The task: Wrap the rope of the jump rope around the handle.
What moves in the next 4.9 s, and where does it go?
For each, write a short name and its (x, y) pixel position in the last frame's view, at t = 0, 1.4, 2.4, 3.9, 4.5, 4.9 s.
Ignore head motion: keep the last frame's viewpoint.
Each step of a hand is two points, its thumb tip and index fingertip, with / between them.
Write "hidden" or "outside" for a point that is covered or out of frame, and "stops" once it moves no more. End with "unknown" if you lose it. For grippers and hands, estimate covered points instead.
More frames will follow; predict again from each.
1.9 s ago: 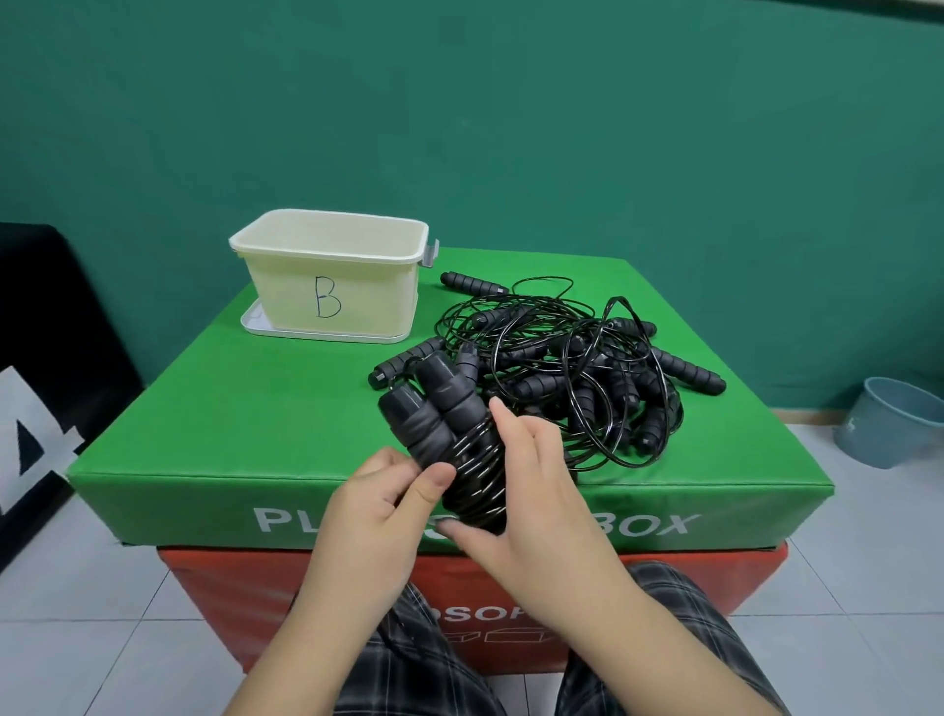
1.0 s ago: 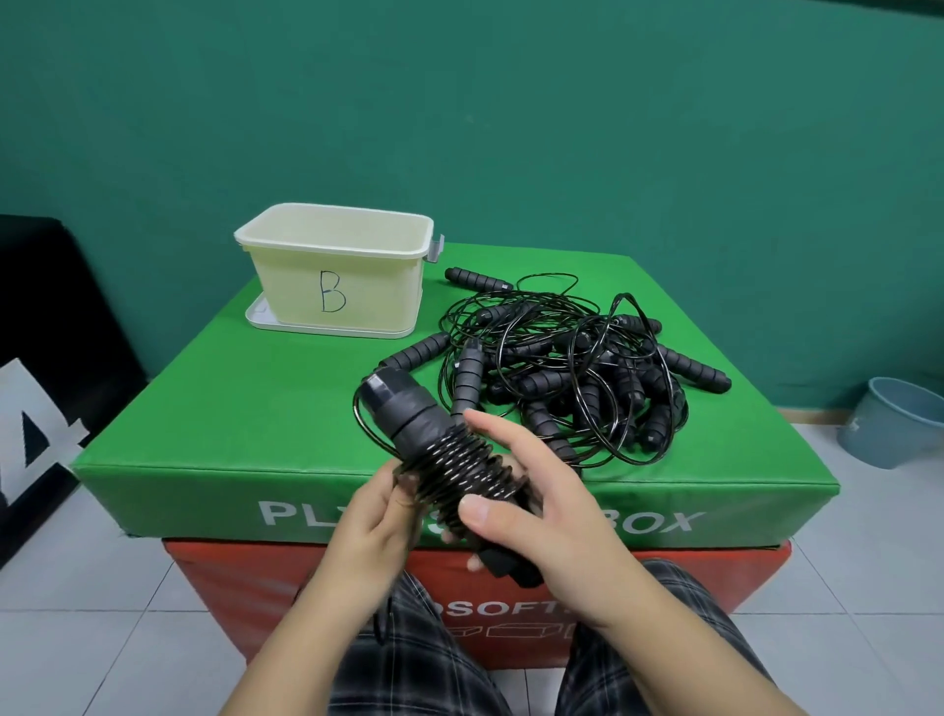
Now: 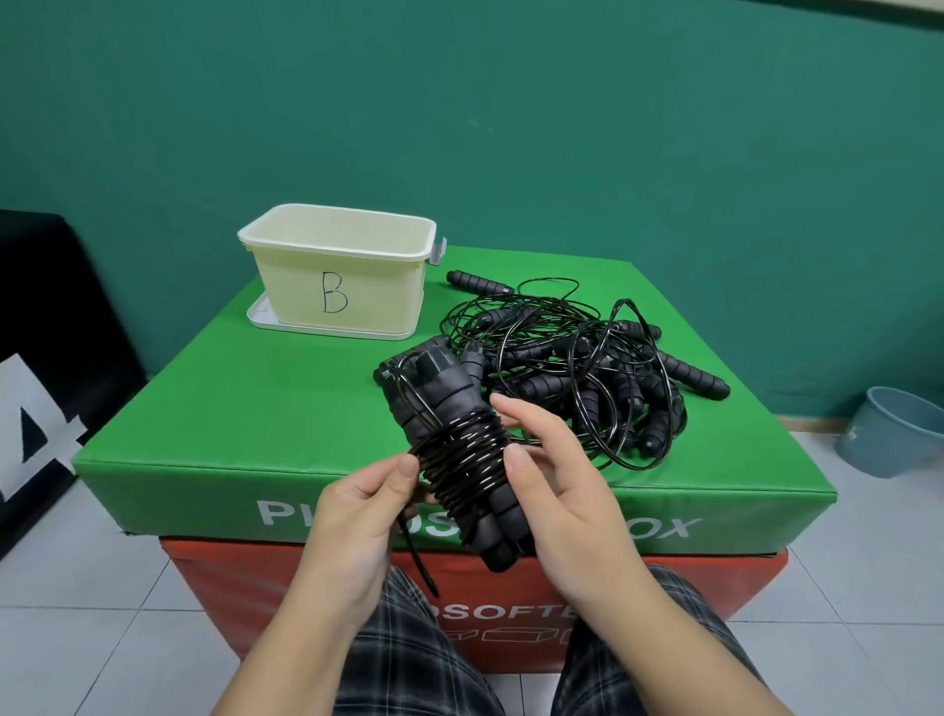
black jump rope with foam handles: (460, 455) (480, 456) (454, 490) (465, 501) (453, 487) (451, 493)
left hand: (429, 450)/(449, 457) (449, 453)/(432, 463) (436, 456)/(416, 508) (471, 457)/(460, 445) (492, 471)/(453, 445) (464, 443)/(451, 456)
right hand: (504, 445)/(480, 392) (468, 487)/(475, 420) (482, 465)/(453, 419) (461, 488)/(463, 413) (483, 456)/(476, 449) (453, 486)/(453, 447)

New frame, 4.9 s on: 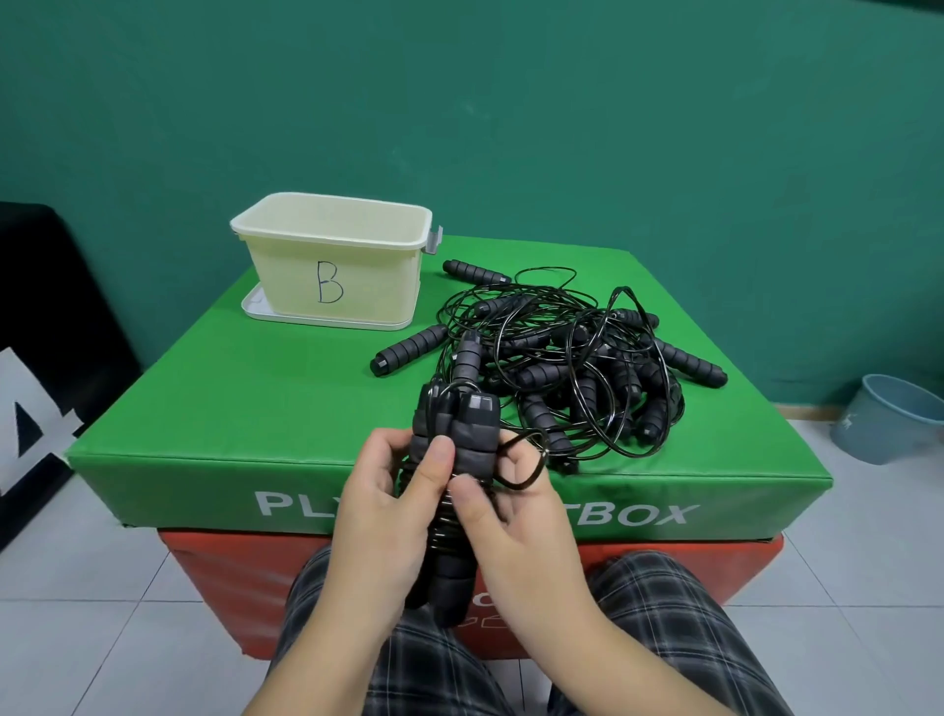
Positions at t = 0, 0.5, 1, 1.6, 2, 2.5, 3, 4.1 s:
black jump rope with foam handles: (450, 480) (483, 466) (472, 473) (449, 483) (464, 492) (480, 481) (479, 505) (463, 514)
left hand: (463, 430)/(450, 444) (540, 514)/(485, 415) (517, 504)/(476, 422) (510, 511)/(481, 437) (518, 523)/(483, 453) (534, 510)/(505, 452) (507, 485)/(475, 403) (494, 468)/(478, 487)
right hand: (452, 473)/(451, 435) (497, 449)/(502, 416) (494, 454)/(475, 448) (481, 453)/(461, 445) (478, 454)/(467, 442) (501, 440)/(485, 451) (538, 409)/(486, 450) (493, 447)/(519, 513)

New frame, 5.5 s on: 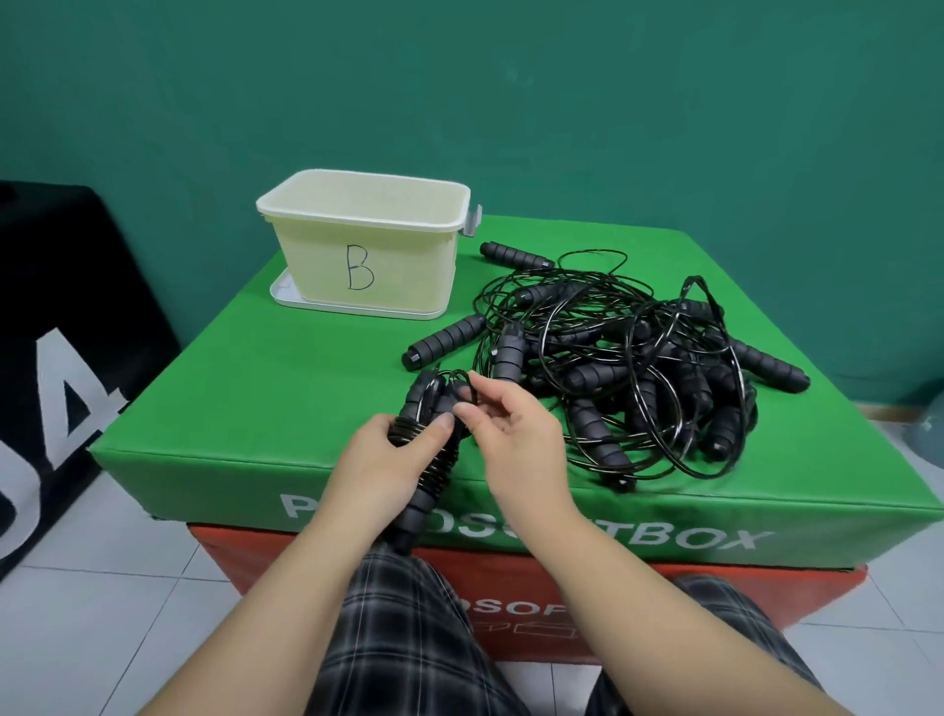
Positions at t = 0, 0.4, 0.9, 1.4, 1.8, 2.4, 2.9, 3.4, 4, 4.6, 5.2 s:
black jump rope with foam handles: (428, 450) (426, 408) (440, 411) (429, 403) (420, 409) (411, 420) (441, 391) (435, 383) (402, 396) (392, 392) (341, 342)
left hand: (448, 410)/(426, 435) (445, 404)/(402, 426) (440, 396)/(433, 374) (430, 394)/(428, 382) (395, 393)/(414, 377) (397, 389)/(411, 398) (396, 374)/(398, 387) (403, 376)/(384, 408) (401, 393)/(378, 437) (366, 379)/(368, 436) (297, 307)/(310, 329)
right hand: (456, 406)/(459, 372) (448, 401)/(455, 385) (449, 400)/(448, 394) (435, 386)/(449, 348) (438, 411)/(416, 369) (406, 438)/(425, 370) (413, 411)/(438, 338) (407, 401)/(438, 365) (396, 435)/(409, 351) (385, 429)/(417, 359) (413, 383)/(422, 362)

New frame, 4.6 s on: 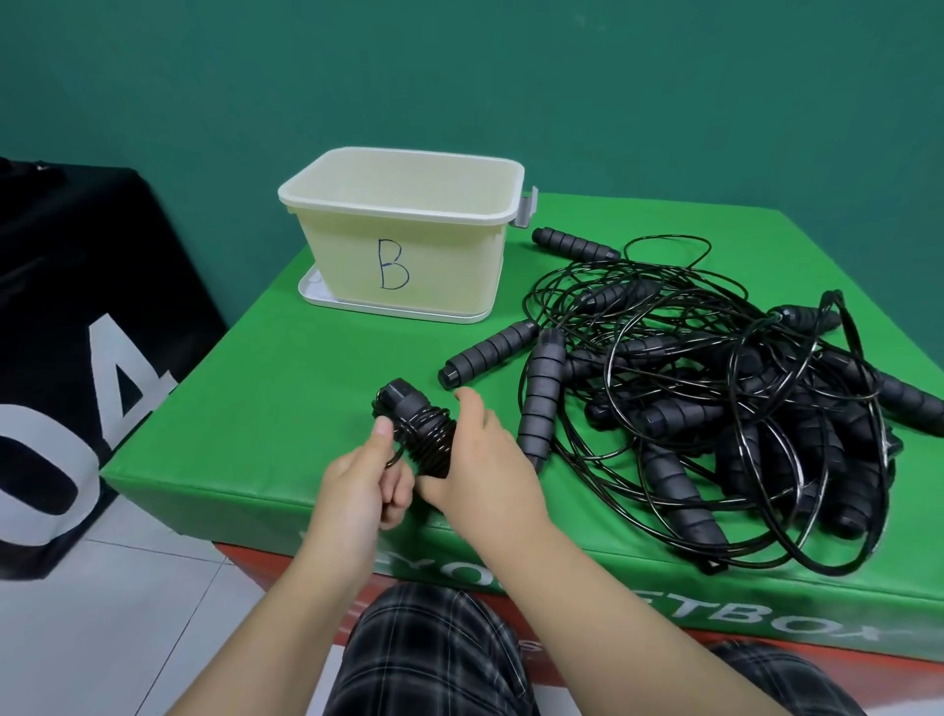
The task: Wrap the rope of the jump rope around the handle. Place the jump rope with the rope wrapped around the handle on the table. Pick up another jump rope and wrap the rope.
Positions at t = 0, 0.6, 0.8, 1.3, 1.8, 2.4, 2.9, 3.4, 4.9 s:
black jump rope with foam handles: (420, 433) (367, 349) (378, 321) (371, 307) (382, 285) (385, 292) stops
black jump rope with foam handles: (524, 373) (524, 373) (524, 373) (524, 373) (524, 373) (524, 373) (524, 373) (524, 373) (487, 323)
left hand: (390, 415)/(389, 488) (320, 312)/(333, 339) (323, 293)/(338, 311) (399, 338)/(371, 295) (410, 304)/(384, 265) (432, 400)/(417, 362) (465, 457)/(465, 417) (529, 396)/(481, 357) (532, 422)/(479, 286)
right hand: (413, 470)/(453, 384) (448, 406)/(459, 379) (454, 401)/(460, 377) (458, 399)/(461, 375) (458, 400)/(460, 378) (475, 398)/(466, 381) (616, 347)/(591, 337) (675, 398)/(690, 351) (613, 355)/(609, 311)

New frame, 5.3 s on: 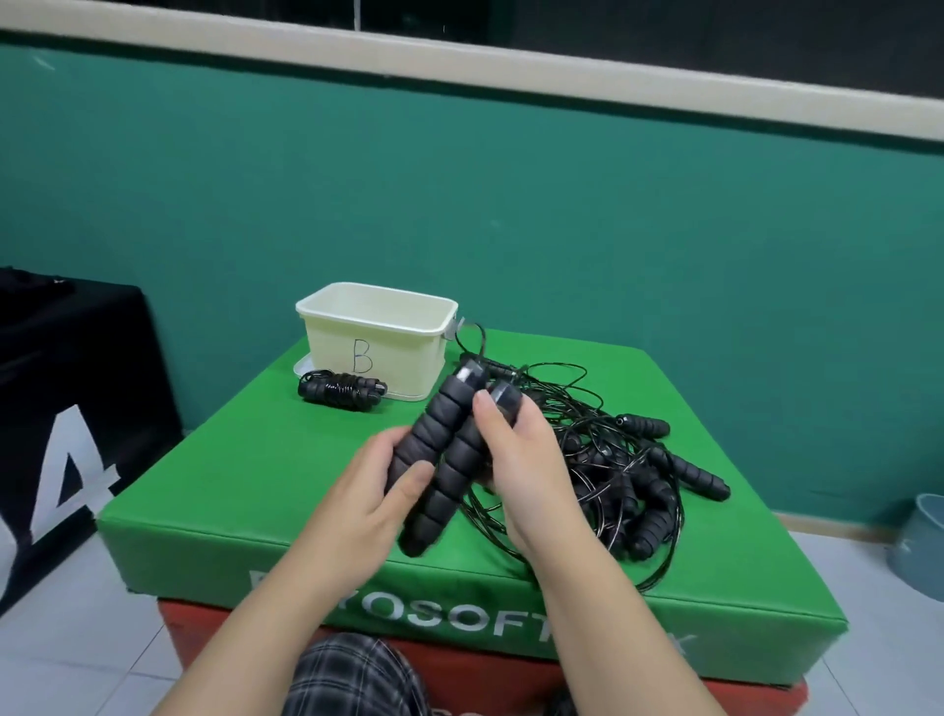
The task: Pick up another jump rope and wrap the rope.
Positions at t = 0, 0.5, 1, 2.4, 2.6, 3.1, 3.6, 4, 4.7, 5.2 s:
black jump rope with foam handles: (453, 455) (489, 509) (510, 525) (670, 430) (656, 434) (633, 449) (569, 487) (540, 512) (518, 547) (510, 557)
left hand: (440, 463)/(434, 432) (501, 538)/(506, 470) (547, 534)/(518, 476) (359, 225)/(344, 215) (359, 262)/(254, 181) (385, 362)/(388, 397) (452, 459)/(466, 474) (473, 465)/(462, 444) (503, 572)/(466, 541) (487, 577)/(478, 544)
right hand: (470, 393)/(467, 394) (494, 442)/(506, 426) (525, 491)/(504, 438) (642, 473)/(661, 471) (628, 479)/(647, 474) (607, 496)/(625, 498) (561, 536)/(581, 501) (558, 555)/(554, 499) (558, 582)/(547, 513) (535, 596)/(530, 524)

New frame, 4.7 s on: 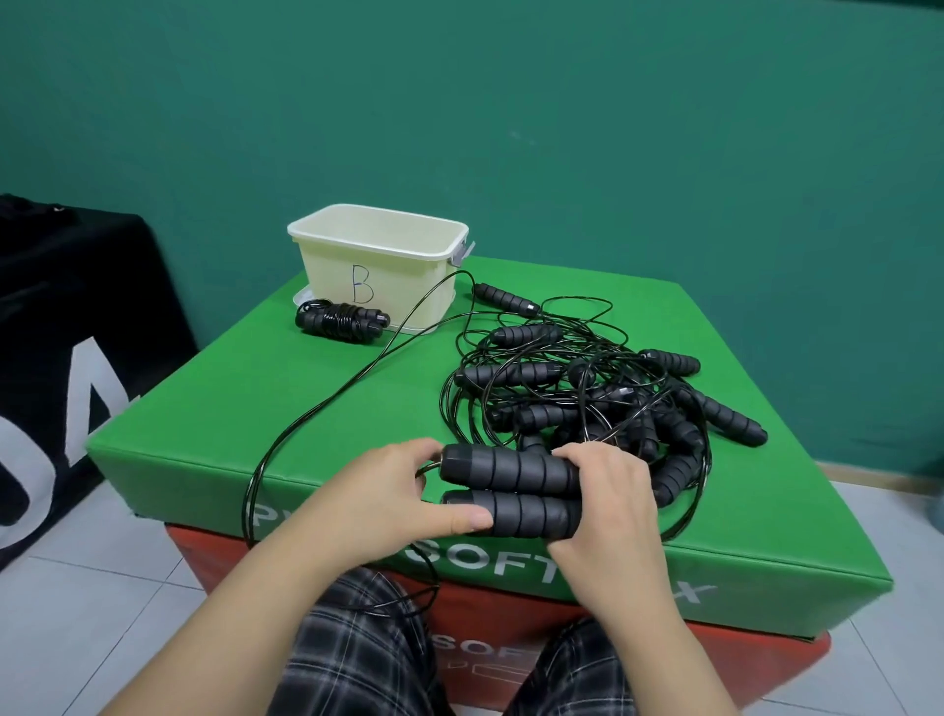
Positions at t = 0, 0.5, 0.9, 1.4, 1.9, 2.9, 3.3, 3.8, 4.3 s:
black jump rope with foam handles: (516, 492) (506, 503) (547, 495) (579, 460) (581, 458) (467, 551) (482, 549) (543, 470) (519, 473)
left hand: (494, 519)/(457, 483) (474, 524)/(469, 487) (446, 458)/(387, 484) (499, 500)/(500, 496) (510, 547)/(539, 486) (442, 356)/(428, 403) (513, 463)/(483, 514) (538, 555)/(507, 586) (518, 514)/(511, 521)
right hand: (563, 529)/(553, 455) (536, 542)/(533, 466) (577, 541)/(568, 486) (533, 477)/(536, 485) (520, 505)/(532, 499) (505, 570)/(480, 525) (497, 561)/(519, 527) (528, 535)/(557, 516) (510, 525)/(506, 514)

